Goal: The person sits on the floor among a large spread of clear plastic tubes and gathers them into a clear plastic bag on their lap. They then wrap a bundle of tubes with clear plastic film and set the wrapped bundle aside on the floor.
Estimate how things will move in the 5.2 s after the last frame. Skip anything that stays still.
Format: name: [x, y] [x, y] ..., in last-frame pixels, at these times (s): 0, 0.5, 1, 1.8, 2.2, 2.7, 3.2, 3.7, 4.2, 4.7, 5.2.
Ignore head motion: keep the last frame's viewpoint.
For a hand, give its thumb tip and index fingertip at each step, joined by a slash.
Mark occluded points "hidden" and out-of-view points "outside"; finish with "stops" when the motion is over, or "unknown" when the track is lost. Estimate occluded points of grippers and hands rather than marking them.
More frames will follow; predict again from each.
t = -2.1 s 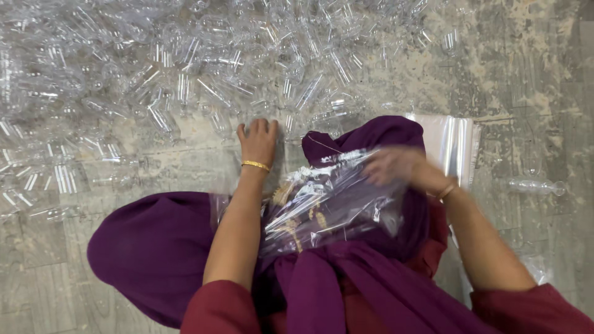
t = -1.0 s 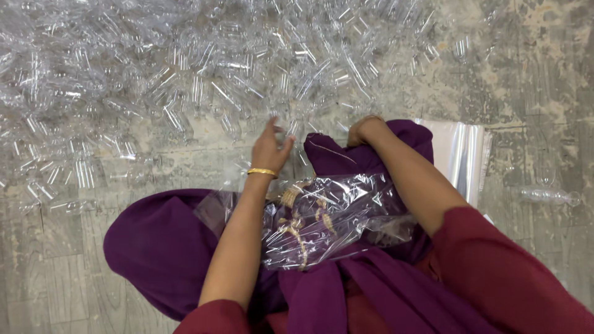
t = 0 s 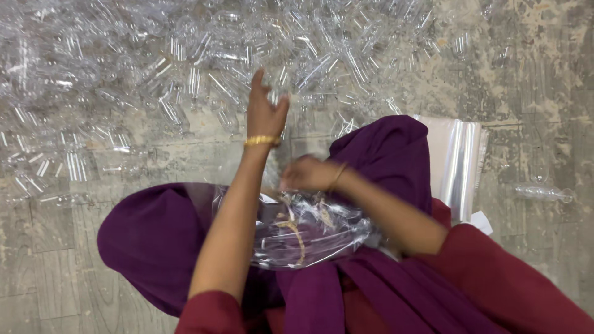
bundle of clear plastic tubes: hidden [282, 119] [277, 143] [268, 126] [274, 117] [270, 119] [275, 122] [282, 107] [291, 107] [278, 108] [270, 102]
left hand: [292, 92]/[260, 56] [287, 123]/[262, 92] [288, 149]/[267, 116] [287, 141]/[259, 112] [292, 123]/[268, 96] [278, 129]/[256, 92] [284, 133]/[268, 106] [290, 127]/[272, 102] [289, 132]/[275, 106] [271, 131]/[257, 105] [268, 128]/[254, 101]
right hand: [282, 189]/[279, 181] [322, 139]/[331, 132] [489, 128]/[486, 123] [341, 101]/[338, 78] [347, 80]/[350, 75] [299, 117]/[315, 111] [333, 73]/[343, 41] [308, 78]/[301, 67] [308, 80]/[304, 77] [342, 76]/[341, 70] [341, 54]/[334, 51]

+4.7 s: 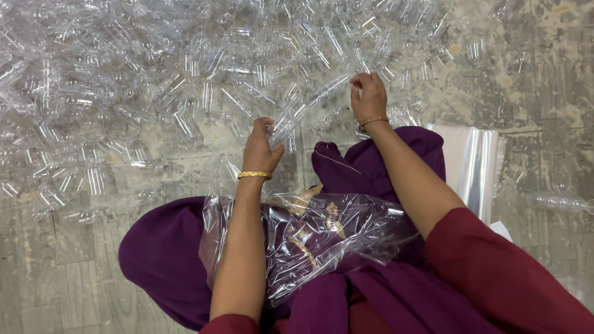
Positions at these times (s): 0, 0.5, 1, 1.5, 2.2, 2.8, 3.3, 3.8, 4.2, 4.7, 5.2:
clear plastic bag: [304, 239] [304, 239] [304, 239] [304, 239] [304, 239] [304, 239] [304, 239] [304, 239] [275, 196] [332, 140] [352, 152]
bundle of clear plastic tubes: [290, 119] [281, 113] [279, 113] [281, 111] [277, 112] [282, 108] [244, 79] [247, 70] [314, 71] [416, 88] [465, 176]
left hand: [283, 142]/[269, 117] [280, 139]/[266, 112] [269, 142]/[257, 113] [273, 145]/[261, 120] [259, 152]/[253, 116] [253, 152]/[254, 121] [269, 127]/[242, 96] [268, 121]/[260, 93] [291, 141]/[291, 138] [396, 179]/[390, 163] [401, 134]/[409, 129]
right hand: [354, 85]/[352, 79] [352, 63]/[345, 60] [309, 70]/[309, 60] [300, 84]/[295, 76] [320, 69]/[312, 62] [323, 85]/[302, 72] [314, 95]/[331, 55] [291, 143]/[291, 115] [327, 127]/[339, 97] [420, 146]/[446, 119] [478, 208]/[500, 187]

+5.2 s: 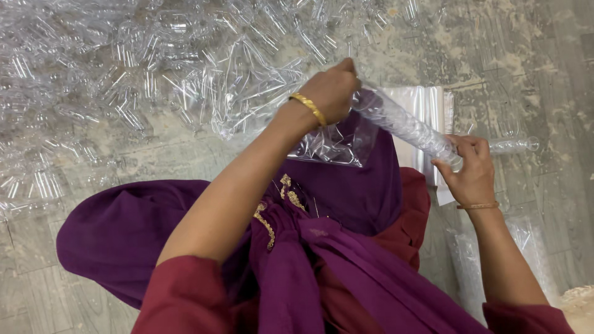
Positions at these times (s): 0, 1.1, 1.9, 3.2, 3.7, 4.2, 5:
clear plastic bag: [292, 116] [332, 163] [293, 205] [295, 178] stops
bundle of clear plastic tubes: [407, 127] [275, 183] [262, 190] stops
left hand: [345, 97]/[354, 92] [426, 213]/[460, 191] [210, 116]/[207, 111] [243, 107]/[229, 73] [259, 118]/[249, 85] [259, 109]/[244, 89] [251, 118]/[239, 93]
right hand: [433, 162]/[449, 137] [334, 214]/[319, 205] [269, 173]/[266, 170] [281, 92]/[280, 77] [285, 72]/[278, 71] [340, 98]/[347, 84] [286, 81]/[287, 65]

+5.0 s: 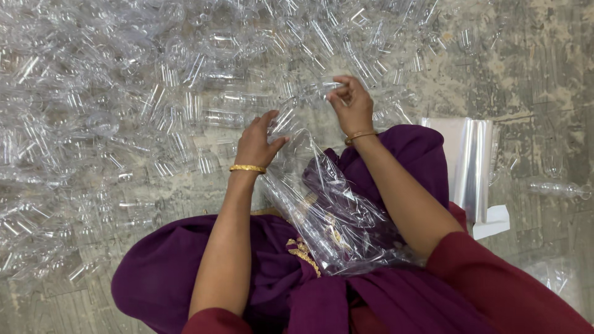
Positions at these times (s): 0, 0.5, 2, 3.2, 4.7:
bundle of clear plastic tubes: [292, 111] [286, 113] [290, 108] [280, 102] [278, 98]
left hand: [287, 139]/[275, 111] [282, 136]/[271, 107] [268, 139]/[262, 108] [256, 136]/[251, 107] [242, 135]/[242, 107]
right hand: [325, 101]/[328, 84] [387, 105]/[391, 92] [380, 80]/[393, 53] [359, 67]/[358, 61] [363, 55]/[362, 49]

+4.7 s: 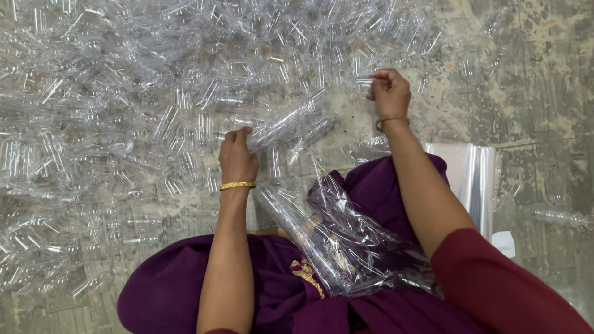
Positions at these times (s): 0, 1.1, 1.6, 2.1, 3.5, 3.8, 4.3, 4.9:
clear plastic bag: [343, 239] [352, 233] [358, 192] [347, 180] [358, 224] stops
bundle of clear plastic tubes: [302, 239] hidden [309, 215] [300, 201] [308, 228] stops
bundle of clear plastic tubes: [286, 122] [337, 84] [516, 150] [501, 240] [322, 216] stops
left hand: [249, 155]/[250, 128] [332, 186]/[349, 147] [398, 150]/[397, 133] [413, 182]/[441, 160] [236, 167]/[239, 150] [244, 134]/[241, 119] [263, 132]/[241, 110] [263, 138]/[237, 119]
right hand: [368, 82]/[367, 76] [348, 147]/[362, 122] [480, 193]/[514, 175] [509, 263]/[530, 245] [317, 138]/[309, 135] [315, 171]/[313, 171] [318, 97]/[330, 72] [296, 113]/[303, 99]

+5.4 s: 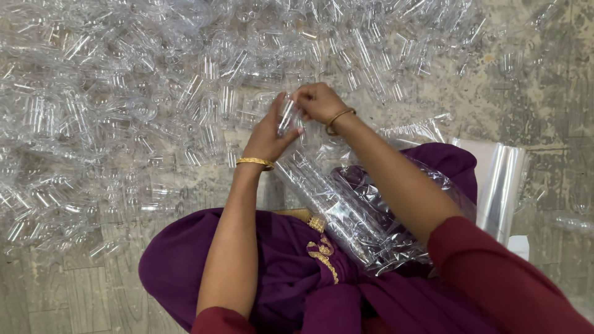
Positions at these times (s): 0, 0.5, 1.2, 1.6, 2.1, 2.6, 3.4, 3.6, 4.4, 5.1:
clear plastic bag: [371, 213] [371, 213] [371, 213] [371, 213] [371, 213] [371, 213] [371, 213] [371, 213] [371, 213] [397, 212]
bundle of clear plastic tubes: [320, 212] [320, 212] [320, 212] [320, 212] [320, 212] [320, 212] [320, 212] [320, 212] [320, 212] [331, 200]
bundle of clear plastic tubes: [334, 201] [334, 201] [334, 201] [334, 201] [334, 201] [334, 201] [334, 201] [334, 201] [334, 201] [342, 190]
bundle of clear plastic tubes: [288, 116] [283, 111] [269, 105] [256, 106] [293, 124] [255, 120] [292, 118] [310, 120] [344, 94] [504, 243]
left hand: [305, 131]/[282, 89] [286, 131]/[272, 98] [267, 130]/[252, 104] [253, 130]/[236, 107] [275, 144]/[274, 116] [240, 146]/[234, 118] [262, 142]/[264, 115] [277, 146]/[279, 117] [331, 138]/[330, 107] [469, 227]/[468, 204]
right hand: [299, 96]/[295, 97] [313, 86]/[324, 73] [290, 96]/[300, 85] [268, 119]/[276, 96] [321, 114]/[311, 91] [311, 113]/[311, 98] [366, 104]/[376, 80] [364, 100]/[381, 68] [354, 156]/[364, 127] [500, 282]/[530, 268]

